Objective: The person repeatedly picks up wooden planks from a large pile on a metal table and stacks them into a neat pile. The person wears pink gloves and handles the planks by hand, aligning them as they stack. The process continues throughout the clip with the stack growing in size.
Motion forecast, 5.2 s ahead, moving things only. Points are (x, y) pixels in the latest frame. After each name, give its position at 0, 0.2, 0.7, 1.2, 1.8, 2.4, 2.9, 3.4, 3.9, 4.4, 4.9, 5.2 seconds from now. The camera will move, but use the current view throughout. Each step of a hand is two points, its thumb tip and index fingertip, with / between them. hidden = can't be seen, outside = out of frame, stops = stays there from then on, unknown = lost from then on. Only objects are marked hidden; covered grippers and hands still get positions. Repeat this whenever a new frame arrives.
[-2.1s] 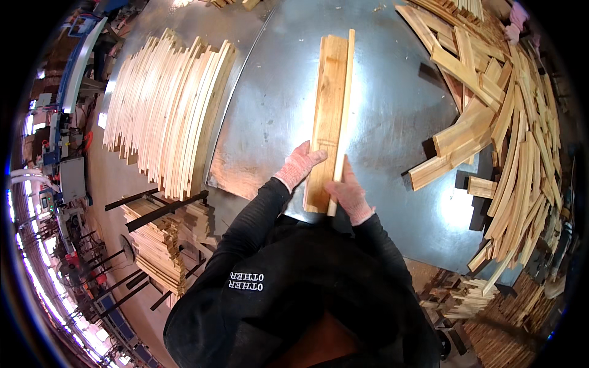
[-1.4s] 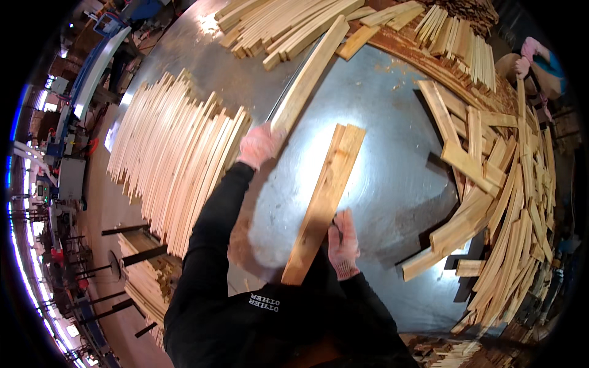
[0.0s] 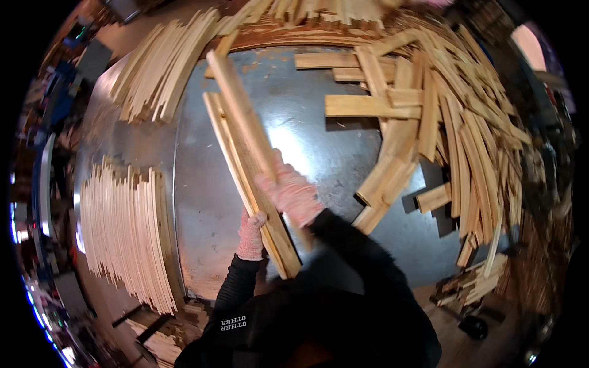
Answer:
bunch of wooden planks: (247, 184) (263, 195) (257, 205) (266, 214) (239, 211) (229, 229) (169, 241) (169, 241) hidden hidden hidden hidden
wooden plank: (253, 138) (274, 190) (267, 201) (273, 207) hidden hidden hidden hidden hidden hidden hidden hidden
yellowish wooden plank: (373, 107) (373, 107) (340, 163) (284, 200) (294, 194) (289, 197) (288, 187) (240, 149) (192, 69) hidden hidden hidden
tan wooden plank: (429, 115) (429, 115) (429, 115) hidden hidden hidden hidden hidden hidden (424, 115) (440, 121) (411, 135)
left hand: (261, 214)/(257, 193) (269, 214)/(269, 205) (267, 234)/(274, 229) (267, 229)/(278, 224) (250, 256)/(228, 241) (247, 273)/(227, 258) (187, 288)/(166, 284) (256, 218)/(261, 221) (171, 121)/(163, 126) (252, 172)/(248, 162) (367, 160)/(351, 147) (363, 189)/(359, 181)
right hand: (259, 178)/(274, 157) (279, 190)/(281, 171) (302, 183)/(296, 172) (284, 246)/(288, 223) (310, 226)/(317, 208) (230, 262)/(249, 231) (275, 216)/(303, 190) (271, 175)/(272, 162) (352, 181)/(369, 161) (390, 155)/(417, 149) (405, 138)/(429, 138) (376, 185)/(400, 173)

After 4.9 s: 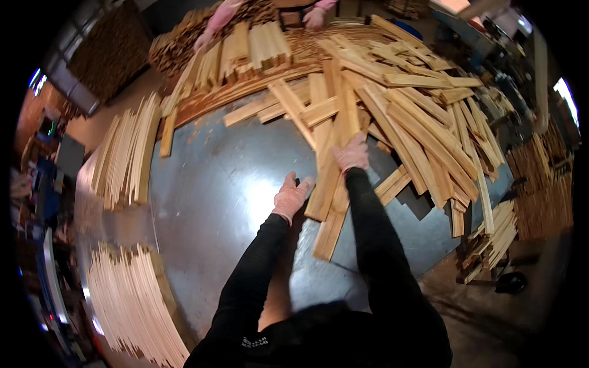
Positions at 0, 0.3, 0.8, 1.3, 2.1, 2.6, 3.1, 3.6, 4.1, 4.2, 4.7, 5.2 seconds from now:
tan wooden plank: (348, 110) (322, 139) (300, 222) (300, 222) (300, 222) (298, 225) (310, 287) hidden hidden hidden hidden hidden
reddish wooden planks: (428, 143) (428, 143) (440, 151) (415, 195) (357, 217) (344, 226) (318, 267) (266, 277) (258, 301) (262, 300) (262, 309) (231, 298)
long wooden planks: hidden hidden hidden hidden (381, 150) (352, 181) (369, 187) stops
light wooden plank: hidden hidden (339, 197) (339, 197) (339, 197) (339, 197) (339, 197) (319, 198) (288, 209) (272, 214) (284, 201) (299, 224)
left hand: (303, 180)/(288, 175) (314, 208)/(311, 202) (282, 234)/(269, 226) (386, 205)/(386, 202) (336, 219)/(335, 216) (327, 227)/(329, 218) (274, 268)/(304, 241) (250, 284)/(262, 270) (255, 306)/(266, 296) (262, 305)/(271, 298) (261, 306)/(263, 300) (246, 298)/(231, 301)
right hand: (329, 143)/(355, 131) (318, 198)/(339, 177) (432, 171)/(438, 153) (415, 174)/(419, 157) (408, 181)/(401, 157) (393, 208)/(391, 190) (356, 274)/(343, 261) (300, 228)/(320, 207) (286, 251)/(297, 227) (283, 247)/(291, 224) (313, 228)/(311, 202) (327, 232)/(322, 210)

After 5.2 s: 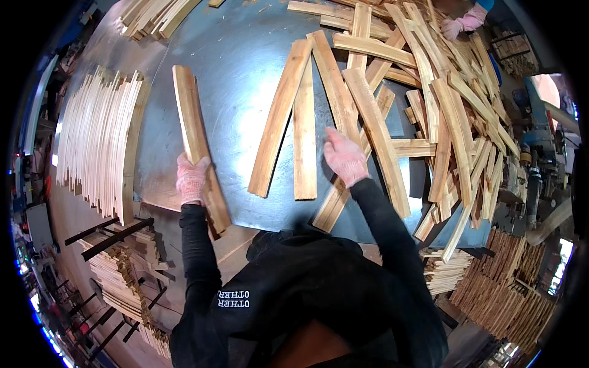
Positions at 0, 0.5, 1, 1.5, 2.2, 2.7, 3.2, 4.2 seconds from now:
reddish wooden planks: (198, 147) (214, 156) (261, 132) (200, 129) (190, 146) stops
long wooden planks: (379, 138) (379, 138) (379, 138) (351, 135) (396, 136) (292, 121) (322, 132) (312, 129)
golden knotty wooden plank: (279, 115) (279, 115) (279, 115) (279, 115) (271, 106) (227, 133) (159, 130) (151, 146)
light wooden plank: (305, 124) (305, 124) (305, 124) (305, 124) (305, 124) (306, 102) hidden hidden
wooden plank: (336, 87) (351, 105) (271, 129) hidden hidden hidden hidden hidden
left hand: (209, 158)/(194, 155) (215, 155)/(209, 153) (267, 134)/(263, 133) (212, 138)/(192, 133) (273, 162)/(246, 138) (229, 159)/(222, 162) (163, 177)/(162, 178) (293, 158)/(294, 158)
right hand: (323, 147)/(331, 127) (383, 148)/(342, 139) (290, 195)/(299, 167) (338, 173)/(371, 156) (367, 196)/(382, 175) (292, 162)/(316, 129) (321, 164)/(321, 151) (295, 186)/(327, 163)

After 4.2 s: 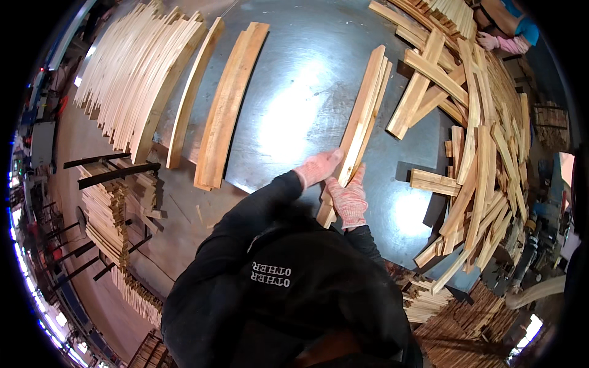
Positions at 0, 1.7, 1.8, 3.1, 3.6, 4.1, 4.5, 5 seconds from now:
reddish wooden planks: (228, 103) (228, 103) (228, 103) (143, 72) (142, 91) stops
long wooden planks: (361, 129) (348, 116) (348, 118) (352, 108) (359, 110) (312, 98) (220, 85) (213, 88)
golden knotty wooden plank: (191, 92) (191, 92) (191, 92) (191, 92) (204, 81) (202, 93) (101, 108) (94, 144)
left hand: (336, 151)/(334, 151) (295, 138)/(289, 130) (283, 127)/(275, 117) (141, 99)/(132, 99) (205, 124)/(194, 111) (196, 125)/(196, 114) (102, 138)/(101, 126) (99, 165)/(97, 156)
right hand: (329, 178)/(363, 167) (325, 165)/(355, 151) (326, 165)/(356, 151) (318, 155)/(350, 137) (315, 154)/(347, 139) (271, 139)/(307, 120) (178, 131)/(212, 102) (148, 112)/(174, 85)

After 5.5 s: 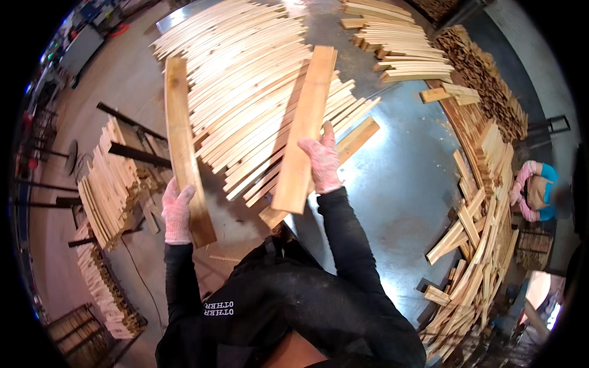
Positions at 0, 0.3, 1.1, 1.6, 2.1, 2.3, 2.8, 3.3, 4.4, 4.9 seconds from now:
reddish wooden planks: (306, 129) (386, 122) (423, 78) (414, 64) (401, 60) (402, 59) hidden hidden hidden hidden
golden knotty wooden plank: (184, 152) (204, 134) (265, 74) (268, 62) (257, 71) (255, 78) (272, 81) (224, 95) hidden hidden
left hand: (190, 188)/(184, 174) (206, 164)/(203, 154) (255, 113)/(251, 108) (255, 98)/(249, 108) (243, 106)/(238, 106) (242, 108)/(239, 107) (262, 104)/(261, 102) (224, 124)/(216, 111) (153, 189)/(152, 188) (323, 275)/(328, 263)
right hand: (302, 142)/(324, 122) (366, 160)/(376, 146) (410, 80)/(420, 86) (402, 65)/(403, 66) (391, 61)/(395, 60) (392, 55)/(403, 58) (388, 111)/(398, 114) (321, 142)/(344, 141) (281, 203)/(285, 199) (350, 309)/(358, 305)

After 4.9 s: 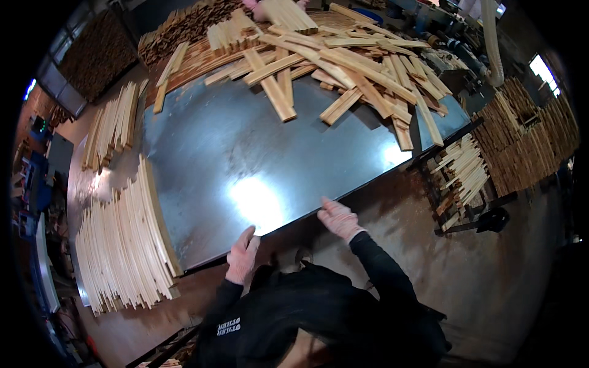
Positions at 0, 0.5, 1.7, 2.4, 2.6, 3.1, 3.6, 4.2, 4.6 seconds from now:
bunch of brown wooden planks: hidden (370, 95) (331, 130) (308, 137) (313, 130) (302, 138) (241, 158) (249, 159) (253, 165)
pale wooden plank: hidden hidden (335, 74) (319, 121) (313, 130) (300, 136) hidden hidden hidden
pair of wooden planks: hidden hidden (334, 32) (334, 32) (320, 33) (301, 43) (278, 114) (255, 150) (261, 164)
light wooden plank: (273, 69) (273, 69) (273, 69) (273, 69) (273, 69) (273, 69) (273, 69) (280, 68) (305, 89)
left hand: (256, 240)/(253, 231) (353, 139)/(354, 141) (336, 126)/(334, 134) (323, 131)/(326, 133) (326, 130)/(327, 132) (311, 135)/(313, 140) (262, 161)/(247, 173) (282, 180)/(248, 184) (294, 152)/(264, 147)
right hand: (320, 214)/(323, 202) (376, 116)/(382, 96) (367, 89)/(367, 80) (354, 113)/(343, 99) (323, 67)/(327, 51) (323, 77)/(325, 59) (307, 148)/(297, 143) (273, 85)/(262, 74) (304, 109)/(290, 106)

